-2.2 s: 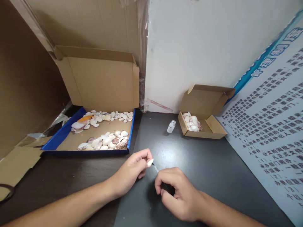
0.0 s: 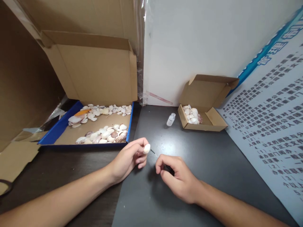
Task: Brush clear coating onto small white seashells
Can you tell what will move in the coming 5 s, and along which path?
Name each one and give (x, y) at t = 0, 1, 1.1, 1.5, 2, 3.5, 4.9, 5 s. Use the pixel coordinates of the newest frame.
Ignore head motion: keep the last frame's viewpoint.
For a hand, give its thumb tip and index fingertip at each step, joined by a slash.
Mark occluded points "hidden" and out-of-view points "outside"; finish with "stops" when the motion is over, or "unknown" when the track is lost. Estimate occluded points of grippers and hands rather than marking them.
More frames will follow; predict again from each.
applicator brush with black cap: (163, 162) (164, 161) (165, 162) (168, 161) (164, 162) (165, 153) (166, 156) (165, 157)
right hand: (164, 174)/(160, 177) (162, 167)/(162, 167) (163, 167)/(165, 165) (168, 174)/(172, 167) (168, 172)/(168, 171) (165, 158)/(165, 162) (165, 161)/(164, 165) (164, 160)/(164, 164)

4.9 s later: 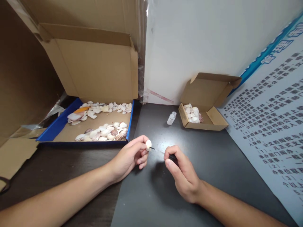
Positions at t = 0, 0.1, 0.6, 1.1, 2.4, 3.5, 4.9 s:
applicator brush with black cap: (166, 154) (166, 156) (166, 153) (167, 153) (166, 155) (166, 158) (161, 162)
right hand: (166, 159)/(165, 163) (165, 158)/(165, 163) (166, 157)/(167, 162) (167, 155)/(165, 158) (166, 158)/(166, 163) (169, 167)/(163, 165) (164, 175)/(159, 173)

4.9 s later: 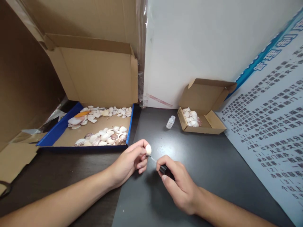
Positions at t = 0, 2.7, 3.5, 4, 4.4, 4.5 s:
applicator brush with black cap: (160, 166) (171, 155) (165, 159) (162, 166) (164, 166) (161, 168)
right hand: (164, 180)/(158, 178) (158, 151)/(167, 168) (165, 159)/(168, 173) (166, 177)/(164, 177) (168, 177)/(166, 178) (166, 180)/(162, 181)

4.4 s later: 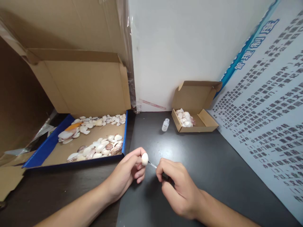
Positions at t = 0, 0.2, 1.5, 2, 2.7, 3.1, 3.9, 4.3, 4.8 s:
applicator brush with black cap: (161, 172) (159, 174) (159, 173) (162, 168) (161, 169) (161, 168) (161, 168) (159, 172) (162, 166)
right hand: (166, 183)/(164, 184) (165, 186)/(160, 188) (164, 186)/(162, 189) (165, 180)/(162, 184) (164, 178)/(162, 183) (164, 178)/(162, 182) (164, 179)/(162, 184) (165, 178)/(165, 183) (164, 174)/(164, 178)

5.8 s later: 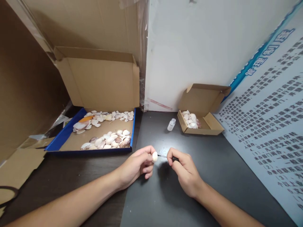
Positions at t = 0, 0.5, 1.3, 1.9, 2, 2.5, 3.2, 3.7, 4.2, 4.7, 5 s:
applicator brush with black cap: (170, 158) (172, 160) (171, 160) (171, 161) (172, 159) (171, 167) (173, 161) (173, 165) (172, 164) (174, 164) (174, 161)
right hand: (174, 164)/(175, 169) (174, 165)/(176, 167) (175, 167)/(174, 169) (175, 168)/(175, 171) (175, 168)/(175, 171) (175, 174)/(177, 176) (175, 168)/(175, 170) (175, 173)/(175, 176) (175, 172)/(175, 174) (175, 170)/(176, 174) (175, 169)/(177, 173)

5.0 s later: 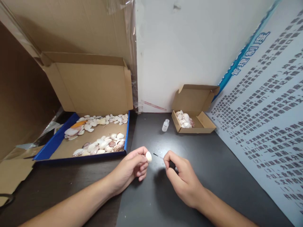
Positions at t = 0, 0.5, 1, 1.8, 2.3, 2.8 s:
small white seashell: (149, 157) (148, 156) (149, 157) (150, 158) (150, 159) (116, 146)
applicator brush with black cap: (167, 161) (166, 165) (165, 167) (166, 167) (168, 166) (164, 168)
left hand: (150, 158)/(147, 160) (150, 158)/(147, 159) (150, 159)/(147, 160) (152, 159)/(148, 161) (152, 160)/(148, 161) (116, 147)/(113, 151)
right hand: (169, 170)/(170, 173) (168, 173)/(169, 176) (167, 174)/(167, 177) (167, 175)/(168, 174) stops

